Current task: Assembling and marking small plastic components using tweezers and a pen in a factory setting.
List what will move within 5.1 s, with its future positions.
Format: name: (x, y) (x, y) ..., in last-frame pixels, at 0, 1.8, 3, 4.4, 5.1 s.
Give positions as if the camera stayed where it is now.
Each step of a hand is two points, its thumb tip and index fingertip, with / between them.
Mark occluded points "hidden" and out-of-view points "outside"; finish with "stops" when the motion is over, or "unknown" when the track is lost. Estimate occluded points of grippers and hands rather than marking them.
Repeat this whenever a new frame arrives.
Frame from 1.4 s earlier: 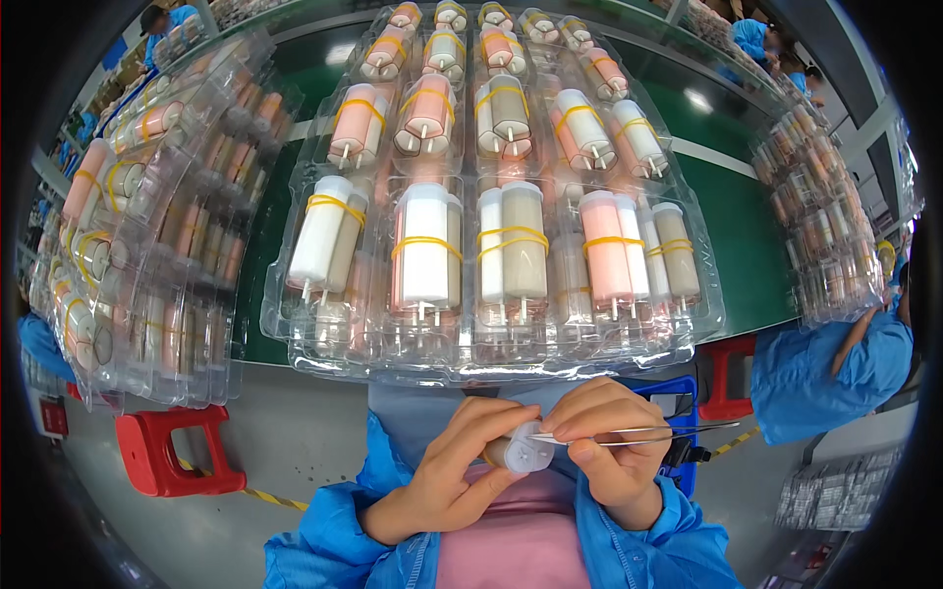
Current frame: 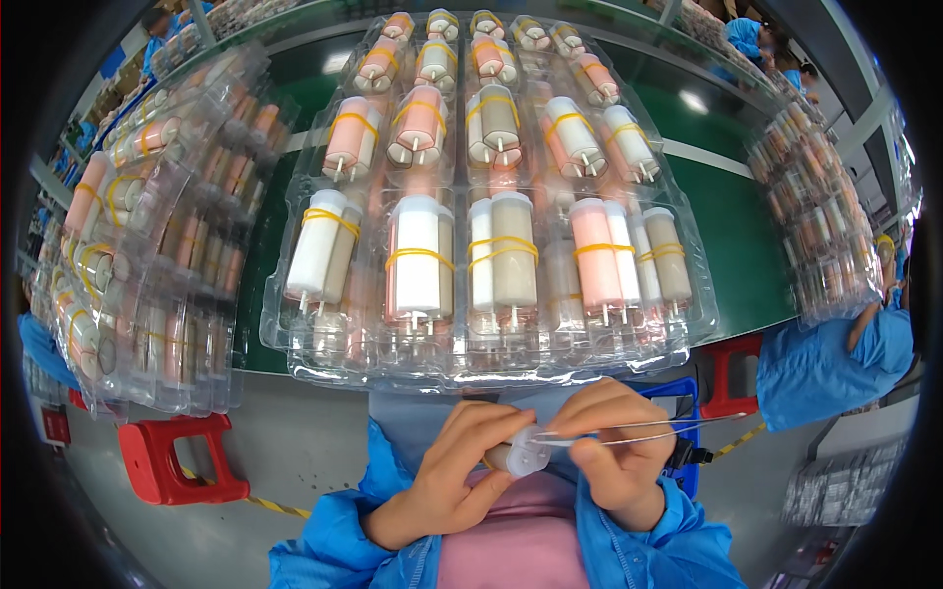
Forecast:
metal tweezers: (637, 431) (621, 448) (618, 441) (619, 423) (626, 432)
right hand: (559, 442)/(563, 424) (541, 451)/(549, 436) (546, 449)/(551, 436) (543, 439)/(547, 430) (554, 443)/(556, 426)

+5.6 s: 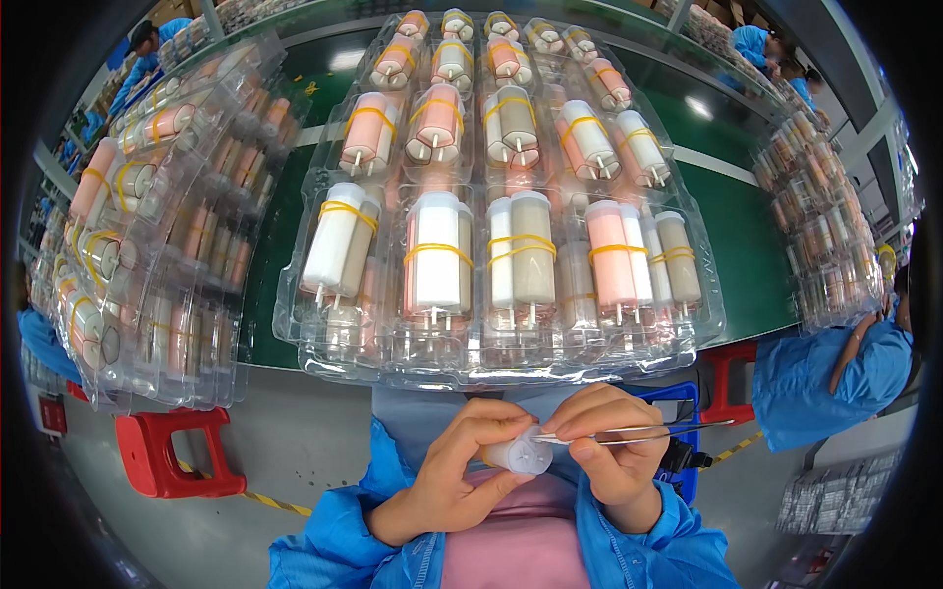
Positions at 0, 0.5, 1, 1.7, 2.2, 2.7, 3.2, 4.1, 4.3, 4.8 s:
metal tweezers: (634, 433) (636, 431) (633, 452) (672, 478) (668, 523) (653, 492) (643, 471) stops
rubber-banded bundle of plastic tubes: (518, 450) (519, 451) (517, 446) (503, 479) (512, 515) (500, 507) (495, 490) (515, 470) stops
right hand: (560, 444)/(564, 428) (559, 443)/(563, 429) (542, 446)/(548, 434) (620, 491)/(612, 458) (607, 536)/(604, 508) (597, 509)/(588, 486) (591, 485)/(584, 463) (552, 477)/(560, 458) stops

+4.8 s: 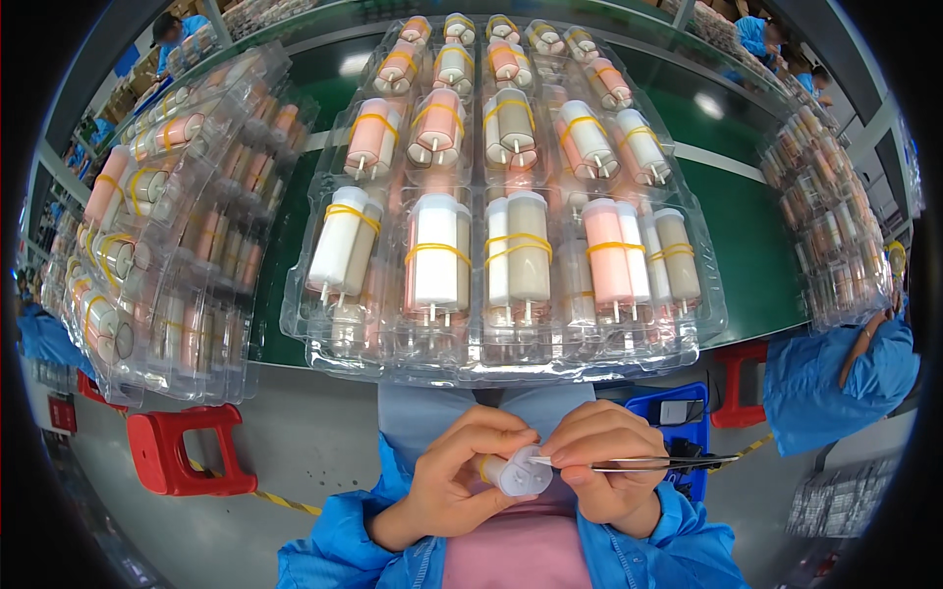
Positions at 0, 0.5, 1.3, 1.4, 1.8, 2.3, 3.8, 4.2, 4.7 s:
metal tweezers: (637, 464) (634, 462) (633, 449) (639, 439) (639, 442) (641, 463) (732, 326) (740, 320) (714, 448)
rubber-banded bundle of plastic tubes: (516, 470) (514, 468) (515, 465) (511, 451) (511, 455) (508, 459) hidden (560, 73) (560, 73)
rubber-banded bundle of plastic tubes: (609, 82) (609, 82) (609, 82) (609, 82) (609, 82) (609, 82) (628, 77) (865, 211) (528, 439)
left hand: (535, 497)/(530, 440) (536, 497)/(526, 437) (530, 494)/(531, 426) (519, 491)/(531, 419) (499, 474)/(538, 419) (481, 462)/(544, 426) (626, 98)/(617, 56) (785, 324)/(824, 130) (542, 474)/(540, 408)
right hand: (545, 473)/(557, 454) (547, 468)/(558, 449) (564, 461)/(566, 437) (577, 454)/(572, 430) (585, 458)/(576, 427) (579, 483)/(575, 447) (713, 310)/(706, 303) (724, 304)/(718, 296) (681, 469)/(681, 422)

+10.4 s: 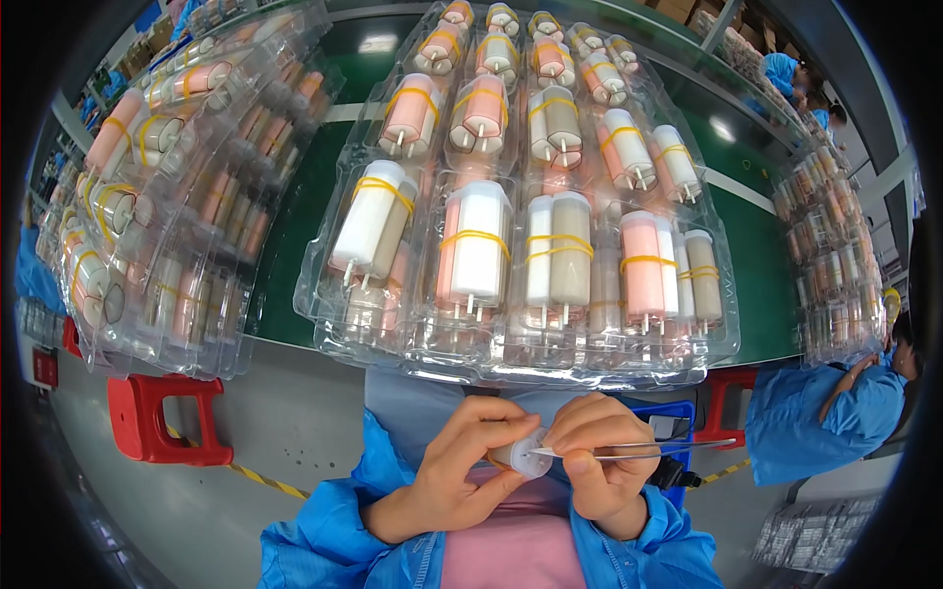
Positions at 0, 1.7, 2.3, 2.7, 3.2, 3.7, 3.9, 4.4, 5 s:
metal tweezers: (631, 449) (630, 449) (624, 460) (636, 458) (624, 452) (616, 465) (618, 458) stops
right hand: (556, 455)/(561, 442) (557, 448)/(562, 438) (537, 446)/(546, 433) (562, 460)/(568, 439) (547, 455)/(553, 432) (545, 469)/(554, 447) (536, 461)/(548, 443) (534, 455)/(546, 441) (527, 456)/(541, 445)

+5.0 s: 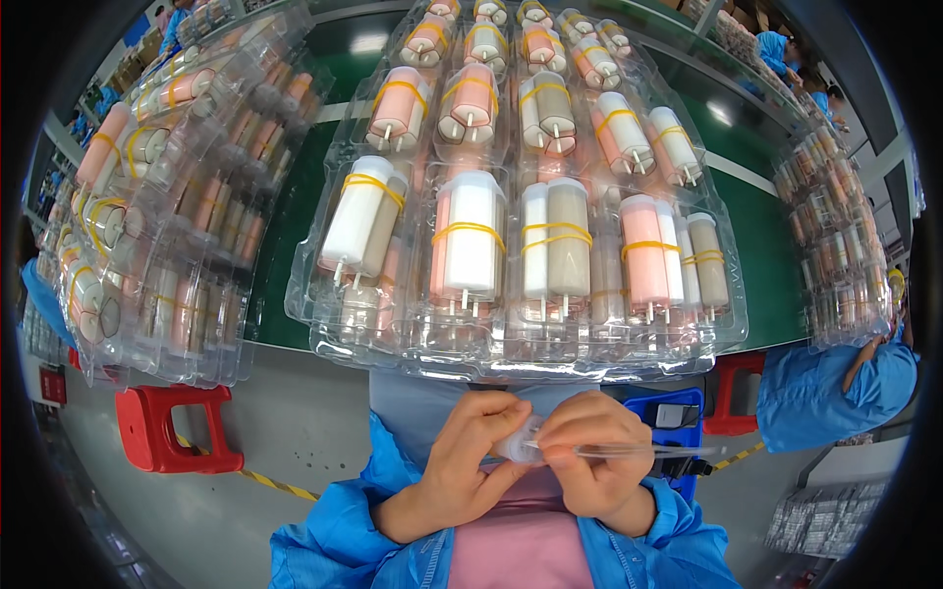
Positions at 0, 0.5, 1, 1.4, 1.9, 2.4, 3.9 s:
metal tweezers: (622, 451) (625, 428) (626, 447) (620, 460) (626, 429) (637, 434) hidden
left hand: (536, 462)/(525, 410) (526, 455)/(525, 406) (540, 463)/(523, 410) (537, 463)/(524, 411) (532, 457)/(529, 408) (544, 469)/(528, 414) (546, 479)/(530, 419)
right hand: (533, 452)/(547, 441) (535, 442)/(543, 430) (545, 453)/(556, 437) (536, 455)/(548, 444) (540, 440)/(545, 431) (570, 441)/(576, 419) unknown

